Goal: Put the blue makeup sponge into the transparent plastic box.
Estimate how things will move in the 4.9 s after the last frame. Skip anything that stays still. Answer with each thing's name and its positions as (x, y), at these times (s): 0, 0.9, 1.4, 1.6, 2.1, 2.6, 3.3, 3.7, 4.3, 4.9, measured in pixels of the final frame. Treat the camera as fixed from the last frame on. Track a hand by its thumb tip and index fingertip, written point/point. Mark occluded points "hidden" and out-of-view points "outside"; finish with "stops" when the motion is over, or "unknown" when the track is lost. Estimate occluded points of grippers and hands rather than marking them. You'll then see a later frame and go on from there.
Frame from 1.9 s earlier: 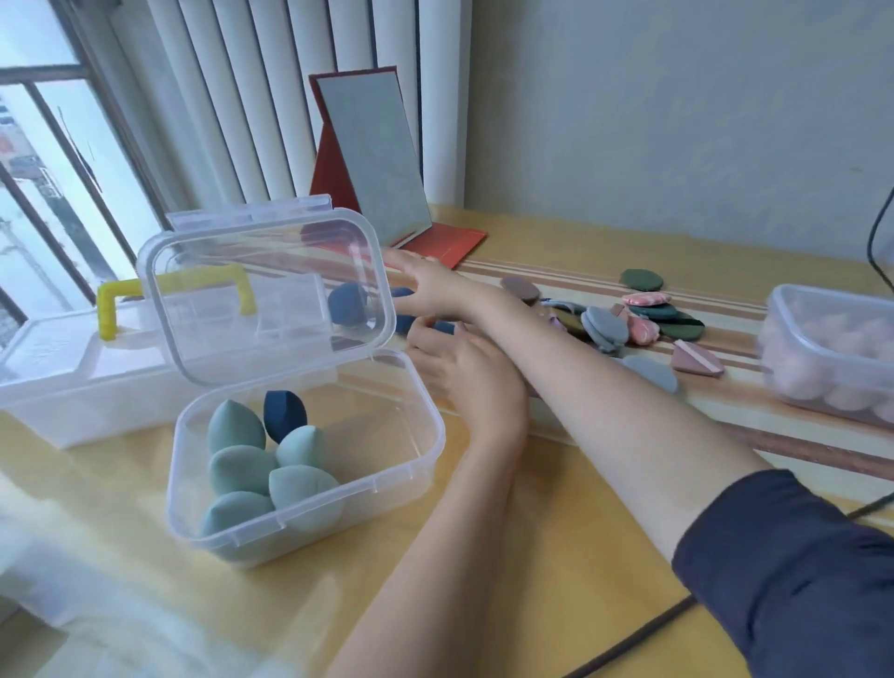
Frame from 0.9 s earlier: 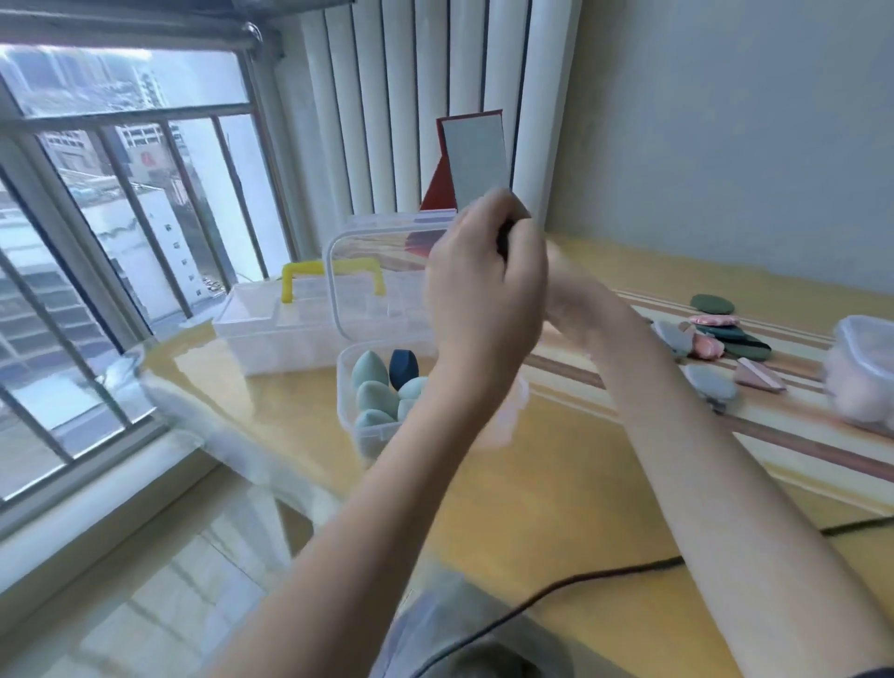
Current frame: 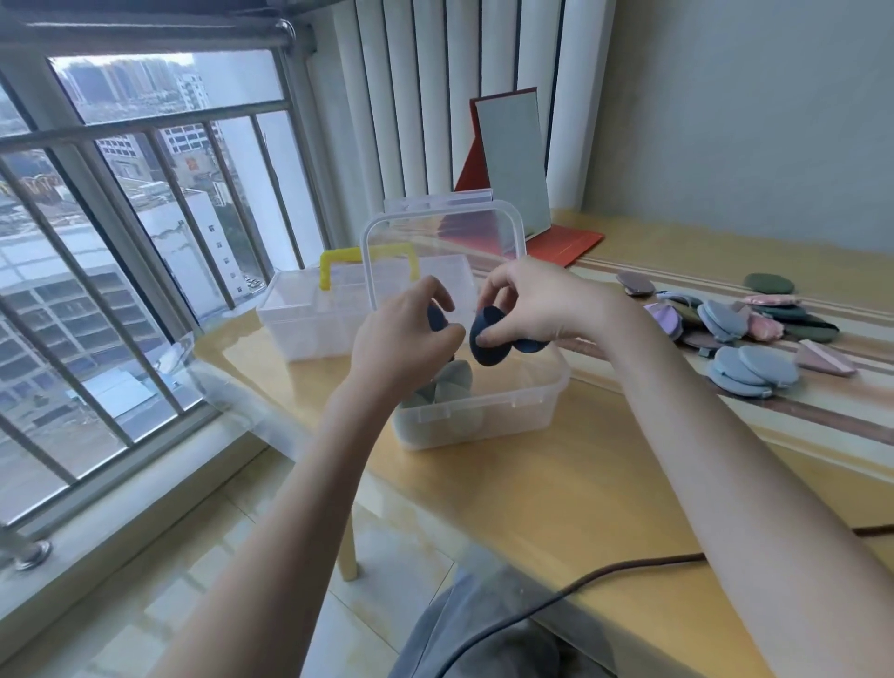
dark blue makeup sponge: (487, 335) (466, 351) (467, 348) (458, 350) (461, 341) (448, 340) (453, 336) (452, 340) (490, 337) (495, 382)
dark blue makeup sponge: (529, 343) (509, 359) (497, 303) (487, 348) (476, 368) (476, 361) (474, 377) (477, 372) (477, 372) (463, 363)
dark blue makeup sponge: (436, 317) (442, 334) (443, 338) hidden hidden hidden hidden hidden hidden (443, 340)
left hand: (456, 327)/(452, 310) (472, 348)/(467, 324) (459, 349)/(461, 318) (463, 350)/(460, 318) (452, 346)/(453, 317) (444, 342)/(463, 325) (479, 348)/(467, 331) (478, 363)/(457, 300) (469, 360)/(468, 342) (487, 389)/(482, 343)
right hand: (474, 343)/(475, 316) (461, 348)/(472, 334) (492, 334)/(466, 312) (476, 362)/(464, 330) (487, 385)/(478, 350) (484, 374)/(465, 337) (464, 379)/(470, 342) (443, 344)/(436, 330) (475, 316)/(504, 307) (496, 384)/(498, 358)

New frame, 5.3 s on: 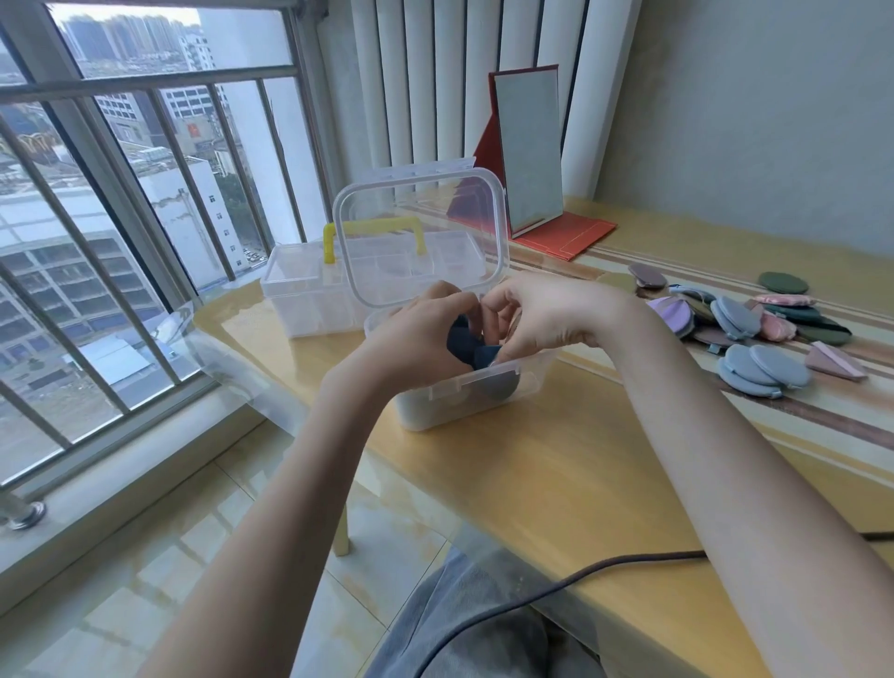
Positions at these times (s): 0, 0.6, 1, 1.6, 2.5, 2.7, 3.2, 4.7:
dark blue makeup sponge: (494, 372) (487, 377) (490, 378) (490, 378) (490, 378) (490, 378) (490, 378) (548, 384)
dark blue makeup sponge: (462, 344) (464, 340) (465, 340) (475, 344) (475, 344) (475, 344) (475, 344) (553, 343)
dark blue makeup sponge: (454, 322) (454, 322) (454, 322) (454, 322) (454, 322) (454, 322) (454, 322) (535, 330)
transparent plastic box with hinged lid: (471, 376) (471, 376) (471, 376) (471, 376) (471, 376) (471, 376) (464, 374) (541, 369)
left hand: (482, 367)/(479, 332) (471, 358)/(481, 329) (476, 356)/(484, 331) (445, 329)/(473, 309) (384, 326)/(417, 286) (367, 304)/(330, 271) (314, 283)/(372, 286) (525, 402)/(473, 296)
right hand: (489, 370)/(492, 349) (494, 368)/(492, 356) (481, 344)/(482, 339) (509, 322)/(494, 321) (477, 301)/(457, 309) (499, 257)/(482, 237) (548, 207)/(501, 224) (548, 370)/(572, 314)

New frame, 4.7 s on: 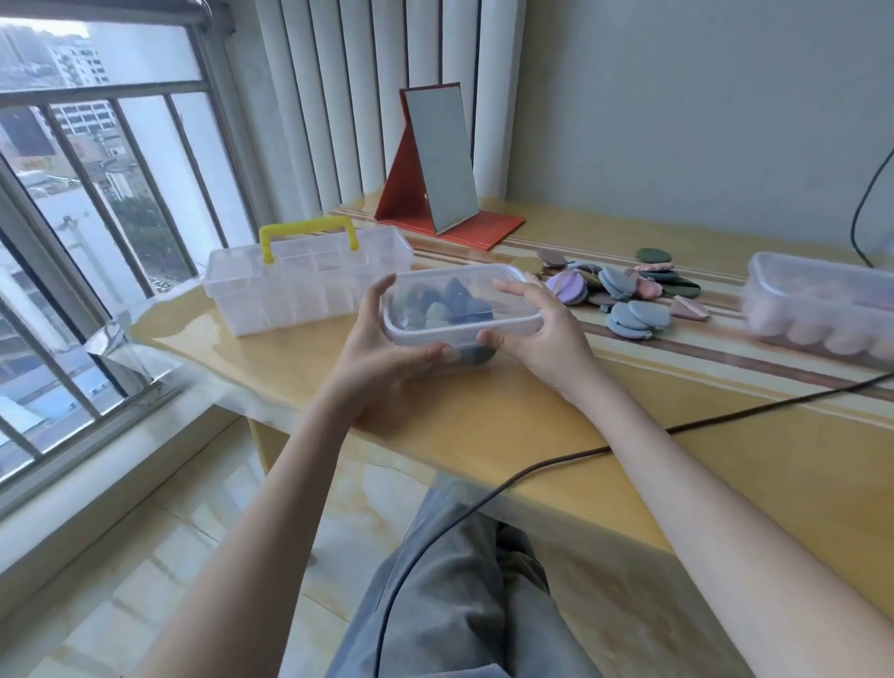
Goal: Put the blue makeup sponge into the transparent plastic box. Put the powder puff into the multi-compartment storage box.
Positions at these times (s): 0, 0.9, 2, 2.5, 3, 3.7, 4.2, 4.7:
transparent plastic box with hinged lid: (460, 317) (851, 238) (769, 238) stops
multi-compartment storage box with yellow handle: (310, 280) (310, 280) (310, 280) (344, 293) (454, 293) (437, 304) (433, 278) (425, 259)
left hand: (454, 356)/(404, 279) (856, 246)/(783, 207) (373, 230)/(357, 218) (344, 278)/(313, 240) (440, 278)/(409, 245) (384, 253)/(352, 250) (460, 293)/(412, 237) (389, 245)/(345, 240)
right hand: (472, 331)/(486, 285) outside (427, 216)/(432, 197) (381, 274)/(372, 253) (506, 281)/(501, 263) (502, 256)/(501, 247) (411, 211)/(420, 238) (435, 253)/(438, 226)

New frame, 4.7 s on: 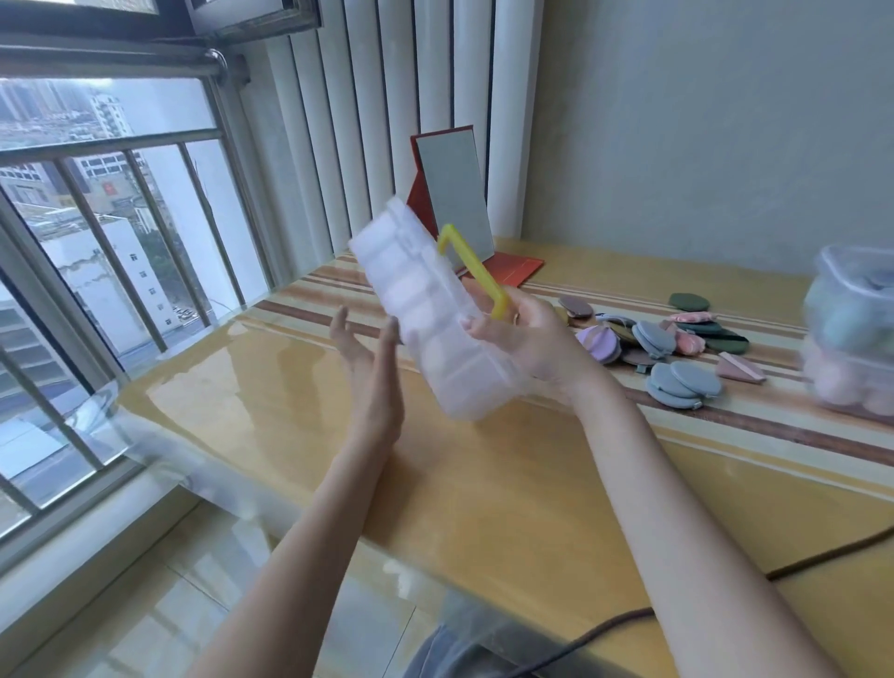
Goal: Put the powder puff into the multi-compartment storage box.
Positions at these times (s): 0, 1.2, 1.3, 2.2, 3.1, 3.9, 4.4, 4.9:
multi-compartment storage box with yellow handle: (440, 310) (480, 335) (488, 341) (470, 342) (469, 350) (441, 376) (427, 366) (427, 366)
left hand: (400, 312)/(352, 301) (423, 341)/(388, 288) (417, 330)/(395, 292) (410, 334)/(371, 305) (407, 358)/(369, 295) (334, 330)/(336, 328) (522, 361)/(519, 305) (592, 335)/(591, 305)
right hand: (453, 323)/(455, 287) (479, 318)/(483, 290) (439, 331)/(450, 300) (480, 315)/(491, 295) (523, 265)/(542, 253) (538, 315)/(533, 315) (595, 305)/(589, 283) (581, 325)/(591, 304)

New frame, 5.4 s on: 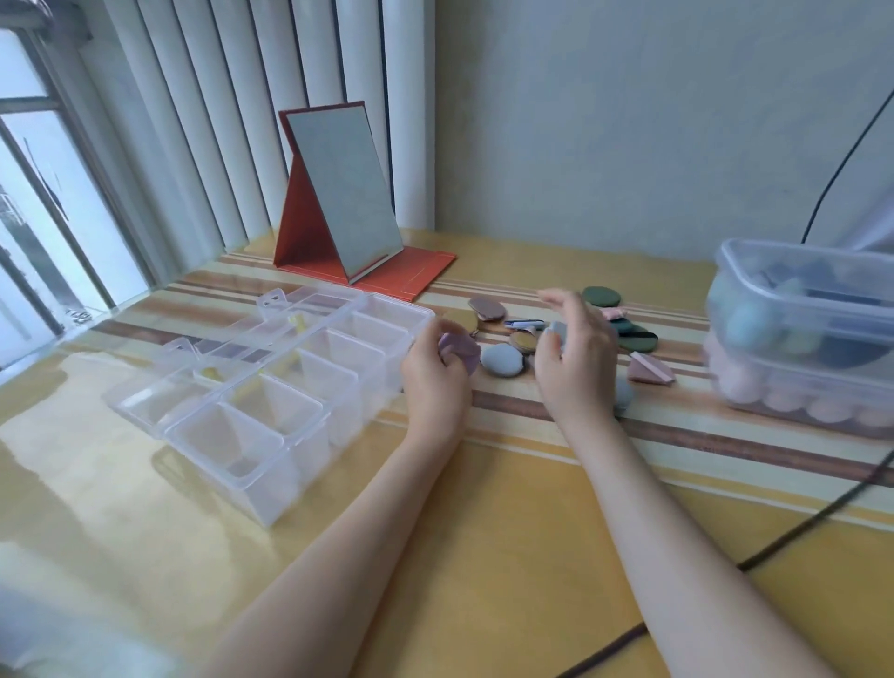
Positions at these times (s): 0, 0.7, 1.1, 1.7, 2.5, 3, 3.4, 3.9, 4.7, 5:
multi-compartment storage box with yellow handle: (307, 398) (307, 398) (307, 398) (307, 398) (299, 406) (365, 413) (421, 429) stops
purple powder puff: (460, 351) (463, 343) (467, 341) (444, 324) (383, 278) (309, 327) (259, 360) (228, 347) (297, 381) (264, 408)
blue-gray round powder puff with dark ribbon: (501, 359) (501, 359) (503, 362) (491, 339) (409, 280) (323, 332) hidden hidden hidden hidden
blue-gray round powder puff: (525, 326) (517, 329) (518, 330) (522, 302) (420, 291) (341, 335) (345, 339) (342, 347) (367, 321) (355, 327)
left hand: (443, 370)/(468, 336) (454, 362)/(478, 329) (507, 382)/(501, 354) (466, 319)/(471, 353) (423, 285)/(415, 286) (351, 325)/(340, 327) (358, 336)/(351, 329) (257, 345)/(280, 318) (327, 314)/(357, 336) (338, 314)/(364, 337)
right hand: (554, 332)/(543, 296) (516, 333)/(509, 325) (514, 333)/(506, 323) (537, 283)/(525, 282) (423, 311)/(400, 312) (445, 290)/(452, 316) (333, 310)/(341, 313) (350, 318)/(369, 334) (377, 290)/(371, 294) (362, 299)/(356, 301)

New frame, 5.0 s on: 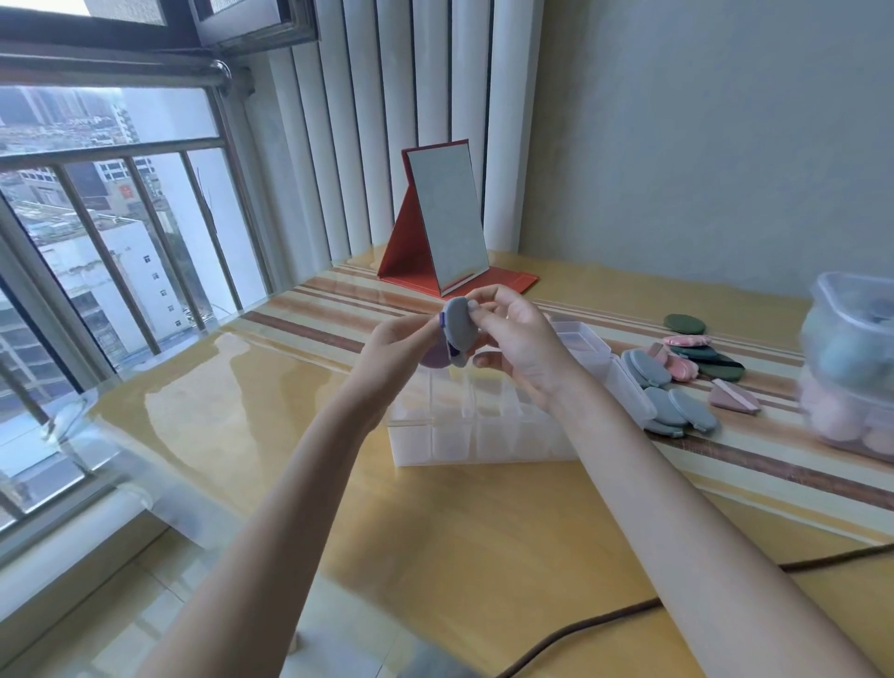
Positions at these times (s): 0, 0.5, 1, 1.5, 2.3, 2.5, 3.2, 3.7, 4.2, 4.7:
purple powder puff: (436, 354) (425, 339) hidden hidden (391, 346) (386, 355) (413, 364) (427, 379) (418, 398) (422, 410)
blue-gray round powder puff with dark ribbon: hidden (409, 324) (384, 328) (402, 350) (400, 406) stops
blue-gray round powder puff: (460, 326) (454, 324) (403, 404) (400, 414) stops
left hand: (447, 314)/(466, 335) (404, 319)/(415, 324) (372, 325)/(389, 330) (385, 340)/(397, 350) (392, 355)/(404, 347) (398, 385)/(401, 339) (404, 397)/(424, 339) (418, 394)/(426, 334) (407, 393)/(422, 343) (395, 389)/(416, 346)
right hand: (467, 303)/(462, 305) (461, 305)/(457, 306) (403, 385)/(392, 388) (421, 333)/(432, 313) (418, 389)/(399, 401) (411, 389)/(407, 369) (422, 360)/(404, 318) (441, 354)/(415, 369) (421, 373)/(400, 377) (437, 362)/(409, 393)

